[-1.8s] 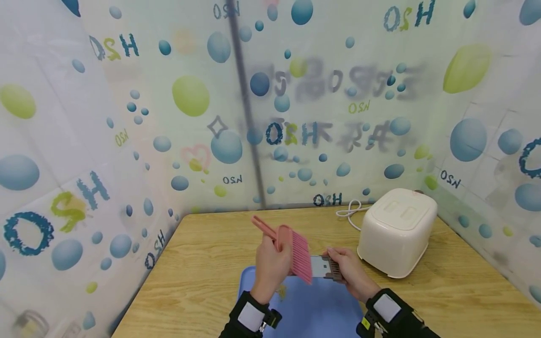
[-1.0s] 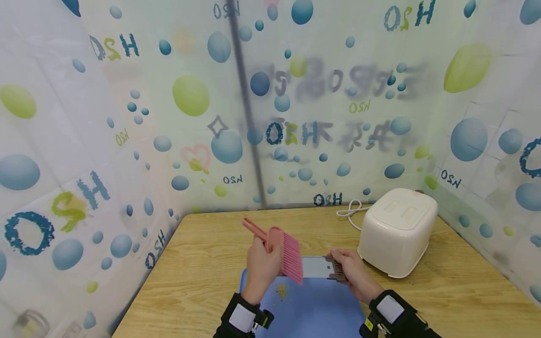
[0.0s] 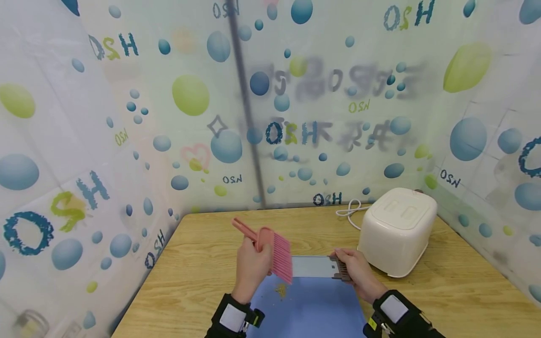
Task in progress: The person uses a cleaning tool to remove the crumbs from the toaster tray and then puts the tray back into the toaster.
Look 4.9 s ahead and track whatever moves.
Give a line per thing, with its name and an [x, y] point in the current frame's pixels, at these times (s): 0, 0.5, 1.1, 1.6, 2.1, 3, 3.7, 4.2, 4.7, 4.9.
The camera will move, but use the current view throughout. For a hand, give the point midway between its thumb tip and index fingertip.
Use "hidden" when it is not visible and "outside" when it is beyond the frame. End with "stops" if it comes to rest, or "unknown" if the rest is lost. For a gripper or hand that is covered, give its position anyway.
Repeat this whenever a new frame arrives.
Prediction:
pink hand brush: [272, 249] [267, 249] [262, 251] [258, 251] [262, 244] [293, 240] [301, 245] [300, 246] [297, 247] [295, 247]
left hand: [272, 243] [266, 243] [261, 245] [259, 244] [262, 238] [295, 234] [303, 237] [302, 237] [299, 238] [296, 239]
right hand: [339, 253] [340, 253] [341, 253] [343, 254] [342, 253] [329, 253] stops

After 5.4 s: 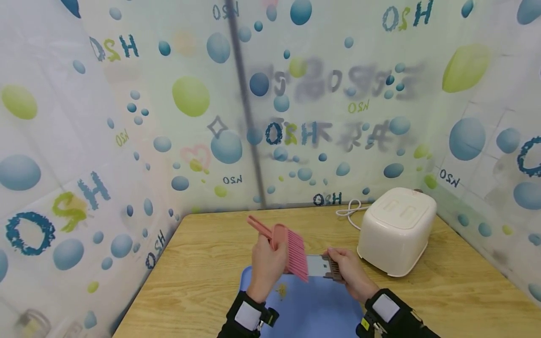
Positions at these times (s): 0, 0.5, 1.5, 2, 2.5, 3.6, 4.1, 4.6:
pink hand brush: [287, 247] [279, 246] [273, 248] [269, 249] [263, 249] [255, 250] [255, 244] [278, 235]
left hand: [287, 239] [279, 240] [272, 241] [269, 242] [264, 243] [256, 243] [255, 239] [277, 230]
right hand: [332, 252] [333, 252] [335, 253] [337, 254] [339, 253] [343, 253] [344, 251] [335, 248]

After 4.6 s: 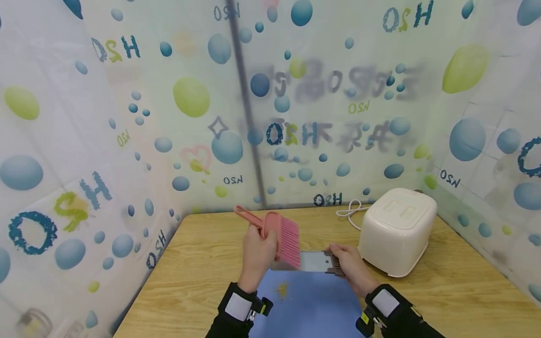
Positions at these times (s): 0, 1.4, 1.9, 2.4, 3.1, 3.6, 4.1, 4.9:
pink hand brush: [278, 235] [304, 241] [301, 242] [296, 244] [290, 245] [285, 246] [280, 246] [275, 245]
left hand: [278, 230] [304, 235] [300, 235] [296, 237] [290, 237] [284, 240] [280, 240] [274, 240]

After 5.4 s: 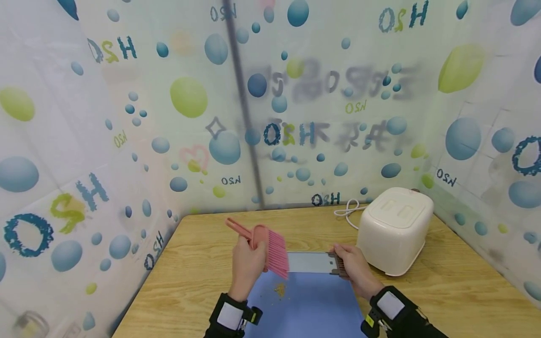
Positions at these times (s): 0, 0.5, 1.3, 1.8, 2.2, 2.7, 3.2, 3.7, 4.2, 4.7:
pink hand brush: [267, 246] [264, 245] [255, 247] [253, 243] [269, 236] [292, 237] [303, 243] [303, 245] [301, 245] [295, 247]
metal toaster crumb tray: [313, 263] [314, 263] [316, 263] [318, 262] [310, 263] [304, 266] [302, 268] [303, 267] [304, 266] [307, 265]
left hand: [267, 240] [264, 239] [255, 242] [254, 238] [269, 230] [294, 229] [304, 232] [304, 237] [300, 238] [296, 239]
right hand: [338, 249] [340, 249] [342, 251] [344, 248] [336, 250] [328, 249] stops

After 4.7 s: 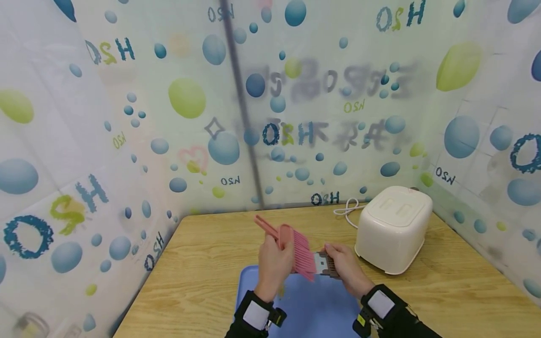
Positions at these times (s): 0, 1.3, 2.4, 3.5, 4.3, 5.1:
pink hand brush: [294, 247] [285, 248] [272, 248] [262, 249] [259, 249] [263, 242]
left hand: [295, 238] [284, 241] [272, 243] [261, 243] [258, 243] [263, 237]
right hand: [329, 249] [332, 249] [336, 250] [340, 250] stops

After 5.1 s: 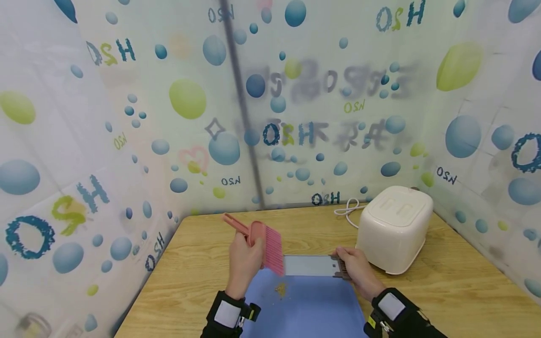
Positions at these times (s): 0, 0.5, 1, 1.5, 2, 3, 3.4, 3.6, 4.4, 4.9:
pink hand brush: [264, 242] [288, 237] [304, 239] [306, 242] [301, 243] [280, 246] [274, 246] [269, 248] [258, 247] [254, 245]
metal toaster crumb tray: [315, 266] [311, 263] [302, 265] [304, 263] [307, 259] [311, 261] stops
left hand: [264, 237] [288, 231] [304, 230] [307, 232] [302, 234] [280, 240] [273, 241] [268, 241] [257, 242] [252, 240]
right hand: [341, 251] [334, 248] [330, 245] [332, 245] [334, 245] [336, 247] stops

